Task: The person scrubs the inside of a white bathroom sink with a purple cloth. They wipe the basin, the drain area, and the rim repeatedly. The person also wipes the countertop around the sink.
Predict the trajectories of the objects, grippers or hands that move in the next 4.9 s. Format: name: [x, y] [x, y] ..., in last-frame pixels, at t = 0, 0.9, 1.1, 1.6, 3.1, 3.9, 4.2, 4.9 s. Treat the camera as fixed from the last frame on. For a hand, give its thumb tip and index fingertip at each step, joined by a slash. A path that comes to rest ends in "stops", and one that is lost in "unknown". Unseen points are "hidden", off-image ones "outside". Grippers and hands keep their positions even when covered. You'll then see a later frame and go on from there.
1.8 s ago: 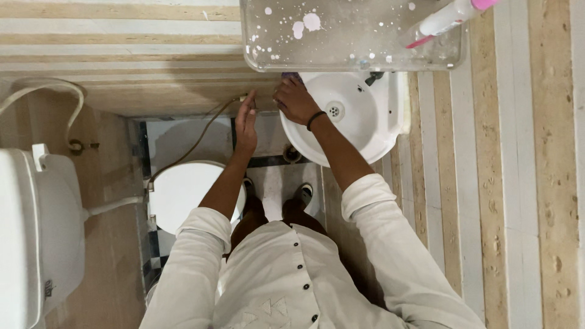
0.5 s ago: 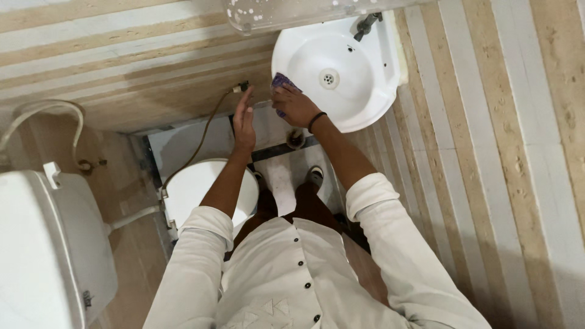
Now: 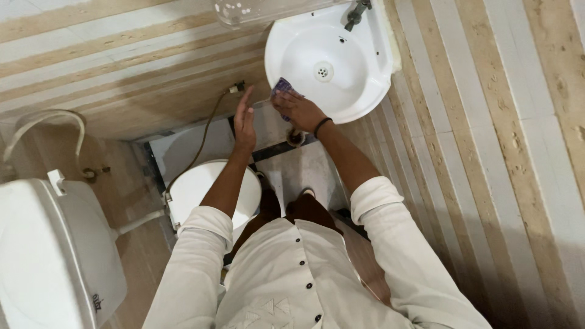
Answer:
purple cloth: [282, 91] [312, 100] [319, 100] [344, 94] [357, 92] [357, 87] [355, 90] [359, 77]
left hand: [250, 107]/[250, 89] [277, 113]/[277, 95] [284, 112]/[284, 94] [296, 110]/[297, 91] [320, 95]/[323, 79] [319, 91]/[323, 75] stops
right hand: [293, 116]/[274, 104] [314, 126]/[300, 116] [320, 126]/[307, 118] [339, 112]/[333, 99] [353, 96]/[361, 86] [347, 94]/[366, 83] [346, 99]/[365, 87] [350, 90]/[370, 73]

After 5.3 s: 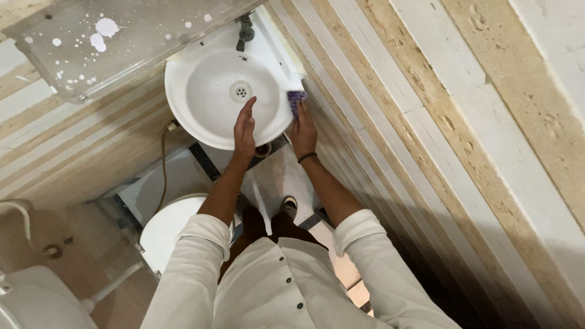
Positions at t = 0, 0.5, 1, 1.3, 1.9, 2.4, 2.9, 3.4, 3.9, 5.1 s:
purple cloth: [295, 99] [297, 88] [296, 93] [295, 89] [297, 91] [293, 90] [293, 90] [290, 107] [290, 107] [287, 111]
right hand: [297, 119]/[300, 101] [300, 103]/[298, 88] [297, 114]/[300, 93] [299, 106]/[299, 87] [296, 110]/[296, 89] [292, 107]/[288, 86] [296, 105]/[288, 85] [291, 123]/[284, 107] [287, 124]/[283, 105] [280, 128]/[282, 105]

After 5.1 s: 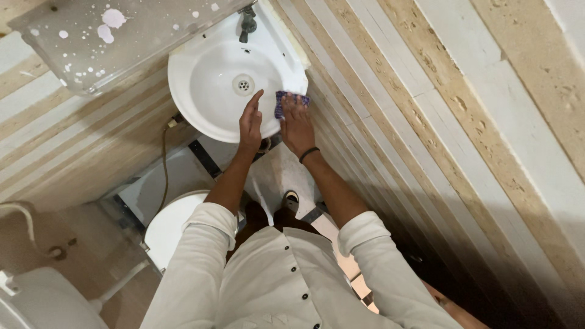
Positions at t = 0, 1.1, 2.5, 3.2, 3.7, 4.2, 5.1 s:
purple cloth: [290, 102] [269, 122] [218, 107] [223, 90] [221, 94] [225, 109] [233, 109]
left hand: [258, 110]/[259, 92] [237, 125]/[232, 106] [197, 124]/[192, 108] [199, 125]/[194, 110] [198, 123]/[193, 108] [198, 125]/[191, 110] [196, 129]/[189, 113]
right hand: [283, 120]/[285, 97] [266, 143]/[257, 119] [227, 123]/[218, 100] [225, 108]/[221, 83] [231, 114]/[219, 90] [237, 123]/[220, 103] [246, 115]/[232, 102]

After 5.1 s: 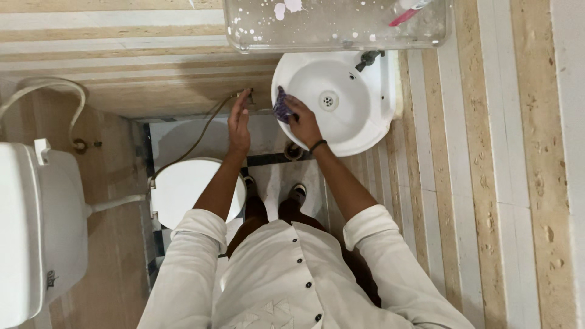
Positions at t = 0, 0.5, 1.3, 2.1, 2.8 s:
purple cloth: [282, 106] [278, 98] [281, 84] [283, 81] [273, 92]
left hand: [245, 109]/[246, 91] [246, 103]/[247, 87] [248, 93]/[249, 79] [248, 94]/[249, 79] [250, 102]/[250, 85]
right hand: [291, 117]/[285, 100] [282, 111]/[279, 98] [291, 89]/[285, 80] [292, 87]/[286, 77] [283, 103]/[270, 92]

